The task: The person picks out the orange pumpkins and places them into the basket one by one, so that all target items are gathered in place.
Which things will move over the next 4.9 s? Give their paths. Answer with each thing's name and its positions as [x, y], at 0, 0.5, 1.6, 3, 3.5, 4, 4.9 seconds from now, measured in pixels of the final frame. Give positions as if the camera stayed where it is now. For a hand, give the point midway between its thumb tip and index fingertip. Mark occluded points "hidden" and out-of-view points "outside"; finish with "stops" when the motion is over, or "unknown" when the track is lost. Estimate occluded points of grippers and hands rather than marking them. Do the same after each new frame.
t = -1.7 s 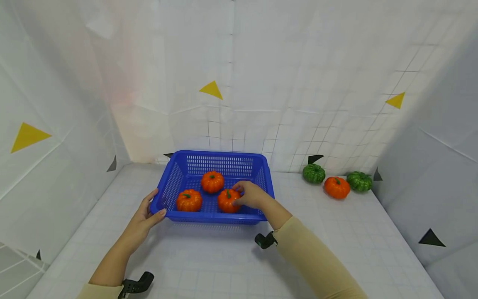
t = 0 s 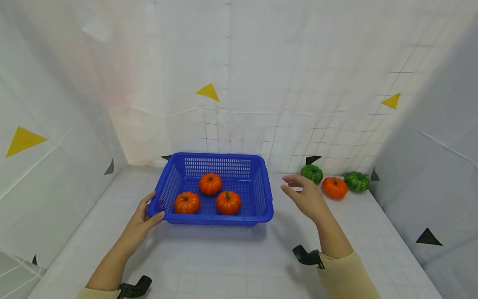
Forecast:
orange pumpkin: [335, 188] [335, 188] [334, 188] [334, 188] [334, 189] [332, 189] [322, 184]
right hand: [287, 182] [310, 184] [343, 186] [344, 185] [342, 186] [340, 185] [330, 181]

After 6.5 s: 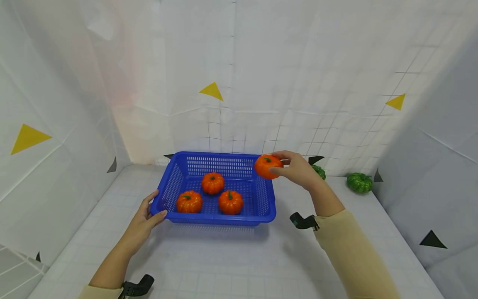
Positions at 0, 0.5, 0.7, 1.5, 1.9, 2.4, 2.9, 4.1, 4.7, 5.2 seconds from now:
orange pumpkin: [268, 167] [252, 169] [247, 170] [239, 178] [237, 179] [233, 181] stops
right hand: [276, 162] [257, 164] [252, 165] [242, 171] [240, 175] [239, 178] [239, 178] [246, 169] [259, 176] [278, 179]

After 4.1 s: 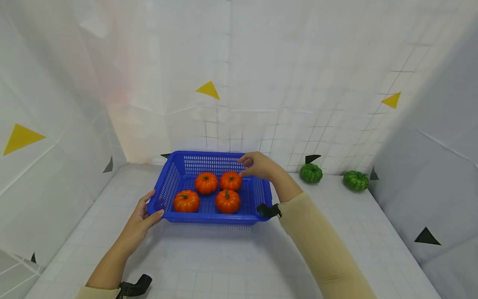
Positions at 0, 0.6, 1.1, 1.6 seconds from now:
right hand: [244, 168] [256, 175] [275, 178] [303, 181]

